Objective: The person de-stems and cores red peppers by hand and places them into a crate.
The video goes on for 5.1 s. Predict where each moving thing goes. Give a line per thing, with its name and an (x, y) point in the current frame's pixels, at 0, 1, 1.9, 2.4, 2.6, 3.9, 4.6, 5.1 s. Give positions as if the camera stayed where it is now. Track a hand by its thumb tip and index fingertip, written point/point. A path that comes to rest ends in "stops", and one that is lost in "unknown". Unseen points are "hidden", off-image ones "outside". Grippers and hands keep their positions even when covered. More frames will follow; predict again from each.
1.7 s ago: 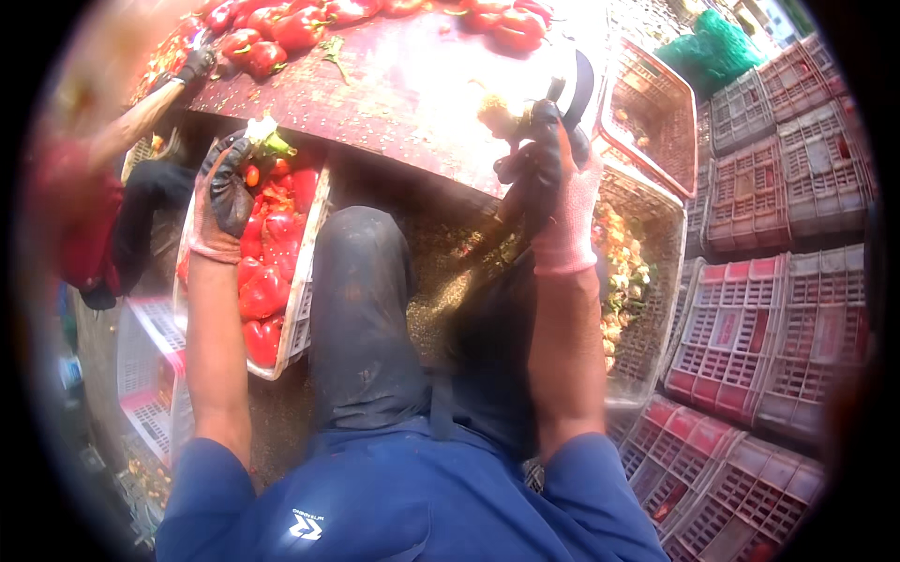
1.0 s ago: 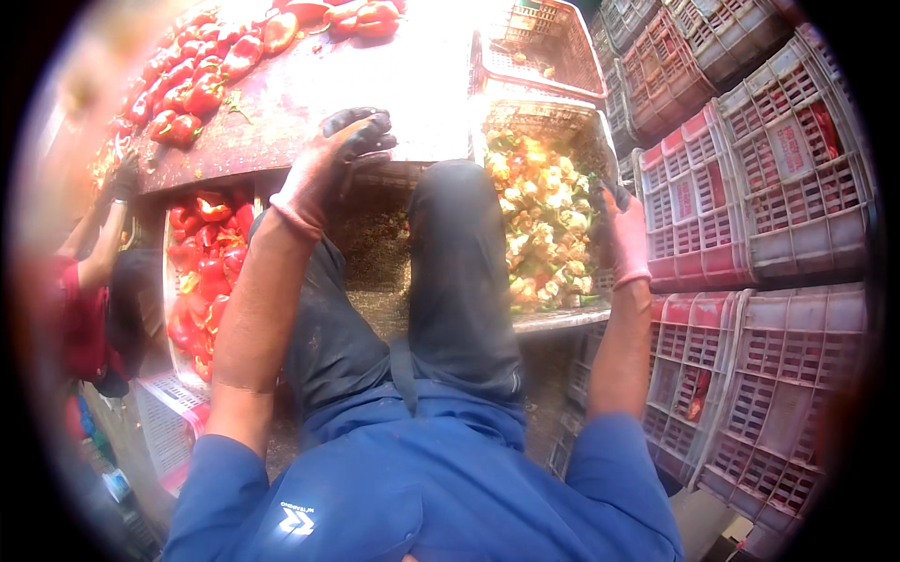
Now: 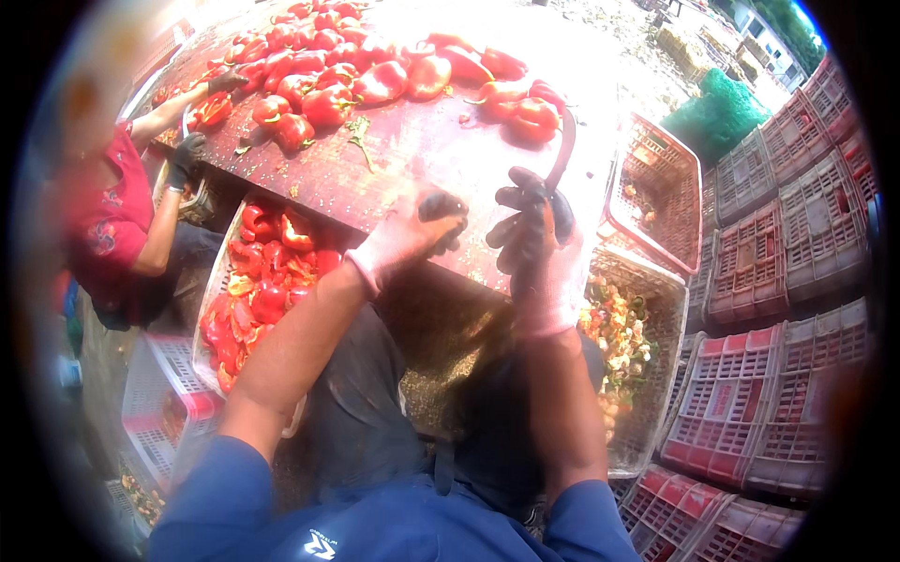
curved knife: (560, 162) (588, 155) (578, 176) (496, 202) (489, 205) (513, 213) (517, 206) (520, 206)
red bell pepper: (533, 119) (527, 137) (505, 164) (454, 181) (445, 182) (460, 224) (453, 222) (449, 222)
left hand: (461, 219)/(464, 213) (538, 141)/(527, 122) (517, 166)/(506, 134) (475, 199)/(440, 126) (467, 195)/(433, 130) (462, 229)/(462, 199) (431, 212)/(449, 193) (428, 193)/(426, 178)
right hand: (536, 188)/(517, 179) (579, 168)/(547, 165) (564, 191)/(549, 195) (493, 244)/(485, 233) (478, 246)/(471, 240) (464, 249)/(477, 222) (471, 238)/(476, 225) (469, 228)/(476, 221)

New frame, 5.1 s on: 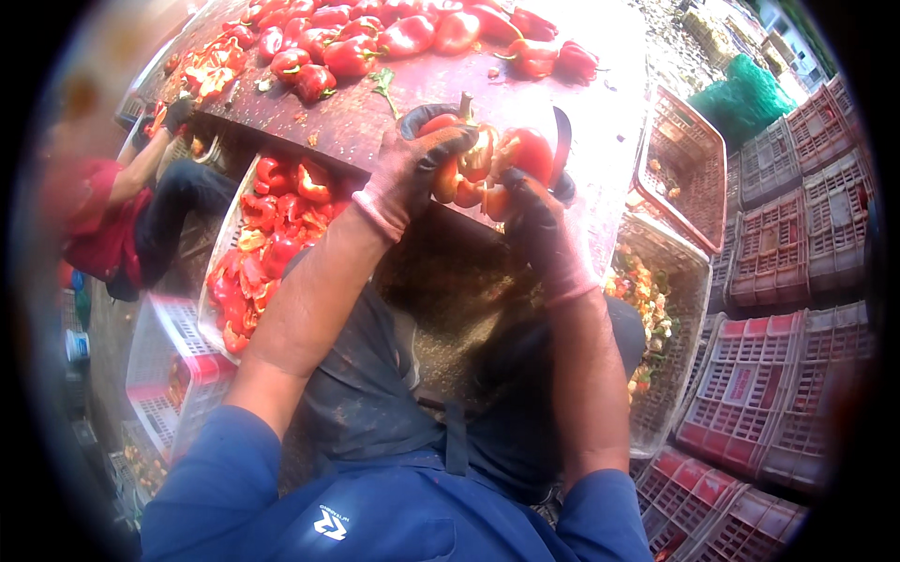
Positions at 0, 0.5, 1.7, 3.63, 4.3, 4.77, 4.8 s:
curved knife: (562, 152) (578, 150) (361, 153) (628, 138) (635, 146) (568, 160) (563, 158)
red bell pepper: (485, 166) (488, 148) (297, 196) (382, 189) (330, 184) (236, 222) (243, 218)
left hand: (465, 132)/(462, 119) (440, 101)/(454, 102) (328, 197)/(276, 160) (360, 159)/(370, 150) (319, 154)/(316, 140) (255, 218)/(233, 197) (267, 216)/(243, 193)
right hand: (508, 170)/(514, 166) (512, 170)/(523, 159) (329, 198)/(337, 187) (587, 164)/(588, 155) (607, 173)/(613, 171) (547, 186)/(551, 179) (545, 186)/(550, 179)

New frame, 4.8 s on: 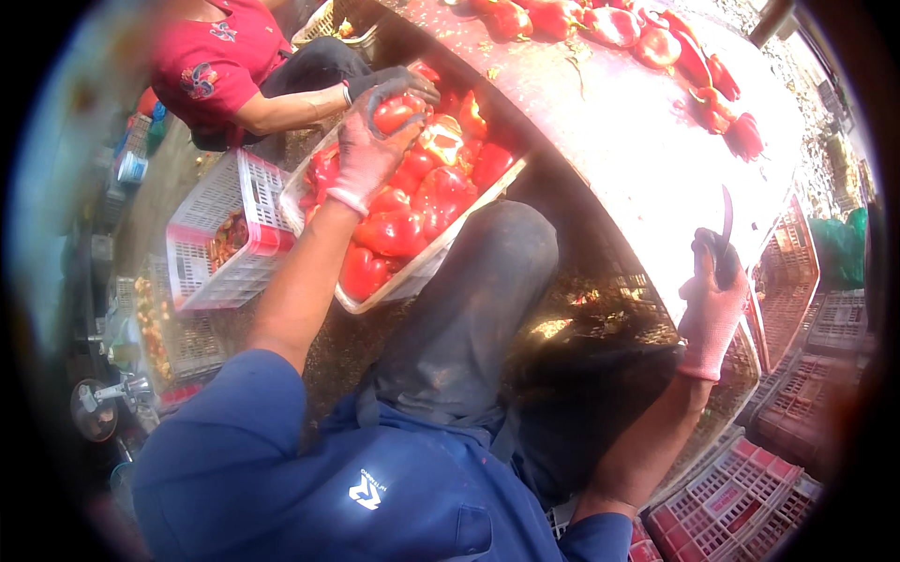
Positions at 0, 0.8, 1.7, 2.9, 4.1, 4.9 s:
curved knife: (727, 225) (663, 232) (671, 236) (732, 231) (686, 233) (718, 226)
red bell pepper: (398, 112) (491, 153) hidden hidden hidden hidden
long red bell pepper: (713, 110) (713, 110) (706, 113) (707, 182) (699, 192) (684, 155)
left hand: (424, 122)/(409, 88) (515, 153)/(499, 116) (713, 113)/(709, 86) (709, 195)/(715, 154) (702, 195)/(699, 152) (681, 156)/(677, 133)
right hand: (704, 241)/(705, 234) (654, 263)/(662, 256) (669, 256)/(680, 257) (718, 244)/(710, 237) (676, 248)/(667, 251) (692, 226)/(689, 232)

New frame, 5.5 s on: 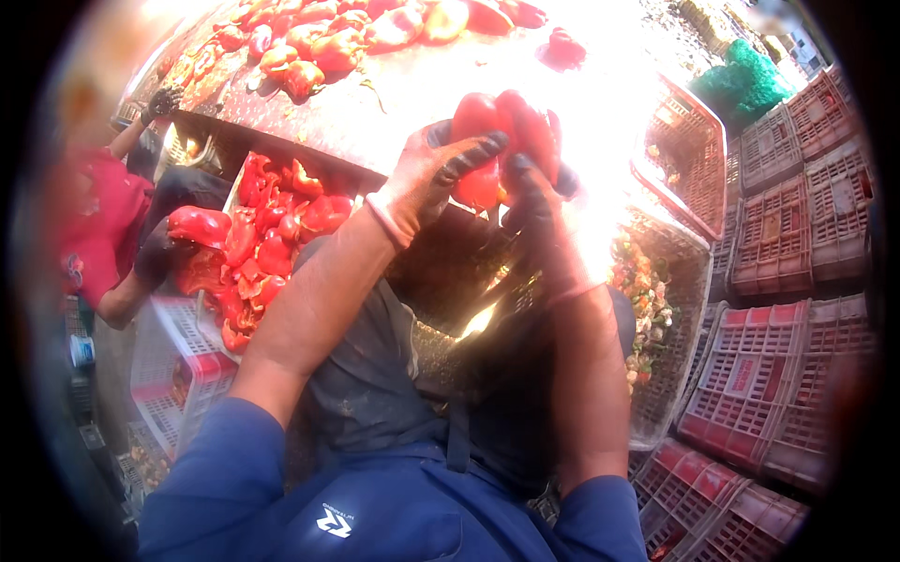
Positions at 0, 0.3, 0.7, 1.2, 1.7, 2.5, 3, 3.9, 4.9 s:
curved knife: (557, 152) (573, 148) (562, 146) (549, 142) (537, 144) (396, 158) (336, 235) (264, 350) (302, 273)
long red bell pepper: (503, 146) (501, 145) (495, 148) (467, 150) (462, 139) (339, 176) (185, 320) (248, 354) (250, 337)
left hand: (494, 140)/(496, 131) (472, 119)/(494, 126) (487, 160)/(484, 142) (454, 160)/(446, 128) (445, 146)/(434, 114) (279, 180)/(273, 149) (186, 294)/(196, 276) (285, 323)/(278, 307) (275, 293)/(281, 292)
right hand: (518, 158)/(514, 155) (535, 151)/(517, 156) (524, 153)/(515, 158) (512, 153)/(503, 155) (496, 150)/(491, 159) (378, 189)/(380, 184) (273, 240)/(287, 214) (287, 354)/(250, 338) (293, 310)/(288, 291)

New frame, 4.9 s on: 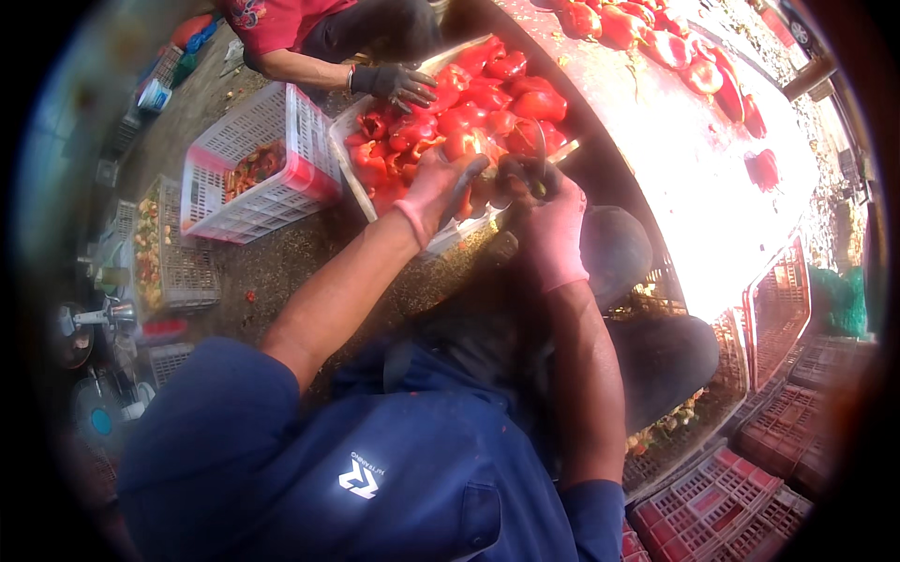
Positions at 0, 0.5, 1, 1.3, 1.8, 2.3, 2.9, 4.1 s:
curved knife: (540, 157) (590, 157) (600, 162) (612, 163) (795, 304) (709, 436) (768, 352) (725, 276)
long red bell pepper: (471, 166) (429, 161) (344, 149) (393, 172) (391, 154) (391, 154) hidden hidden
small red bell pepper: (762, 169) (762, 169) (762, 169) (762, 169) (762, 169) (762, 169) (762, 169) (777, 184)
white pepper core with green stem: (503, 171) (520, 158) (527, 163) (532, 162) (765, 275) hidden hidden hidden
left hand: (483, 153)/(483, 157) (440, 147)/(429, 134) (369, 160)/(331, 139) (414, 193)/(381, 159) (413, 179)/(393, 146) (404, 170)/(390, 140) (390, 167)/(382, 136) (782, 191)/(776, 192)
right hand: (505, 178)/(510, 161) (551, 165)/(556, 155) (557, 166)/(560, 158) (565, 166)/(568, 159) (780, 292)/(774, 285) (685, 419)/(685, 426) (764, 343)/(762, 329) (701, 281)/(718, 274)

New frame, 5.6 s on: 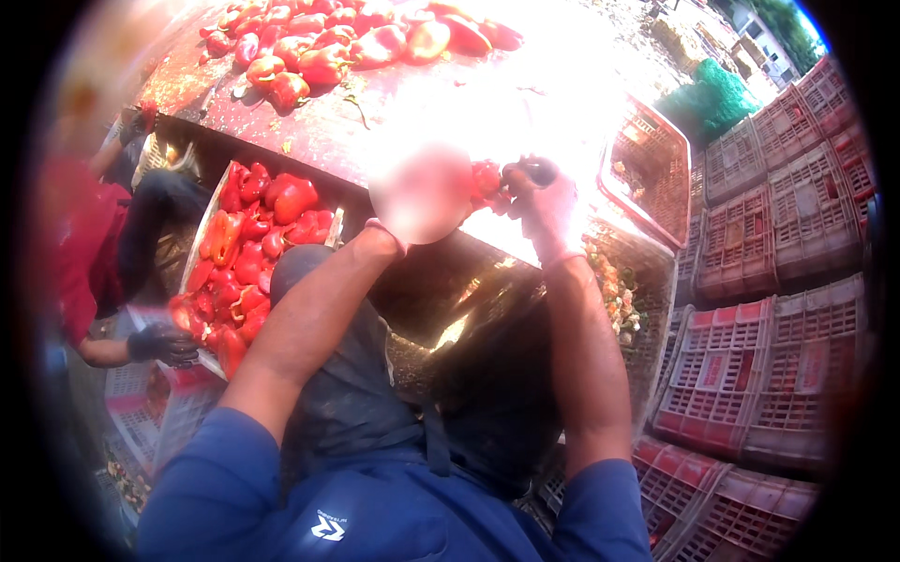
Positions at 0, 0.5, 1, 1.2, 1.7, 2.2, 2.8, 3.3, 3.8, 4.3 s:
curved knife: (534, 157) (549, 161) (591, 155) (573, 137) (559, 130) (546, 129) (543, 133) (534, 155) (545, 163) (527, 165)
small red bell pepper: (481, 183) (491, 186) (393, 146) (278, 184) (246, 219) (269, 257) hidden hidden hidden hidden
pepper top with stem: hidden hidden (553, 188) (534, 182) (525, 186) (514, 186) (507, 198) (487, 190) (493, 185) (484, 186)
left hand: (482, 204)/(474, 168) (460, 194)/(457, 163) (386, 154)/(374, 125) (279, 180)/(265, 156) (254, 228)/(234, 214) (285, 252)/(250, 231) (325, 247)/(306, 215) (325, 220)/(293, 198) (501, 202)/(477, 174) (491, 187)/(485, 175)
right hand: (511, 170)/(517, 170) (522, 170)/(533, 169) (566, 169)/(570, 169) (546, 164)/(552, 160) (535, 164)/(541, 161) (524, 165)/(531, 160) (522, 179)/(524, 172) (502, 166)/(507, 161) (511, 164)/(518, 165) (495, 175)/(505, 167)

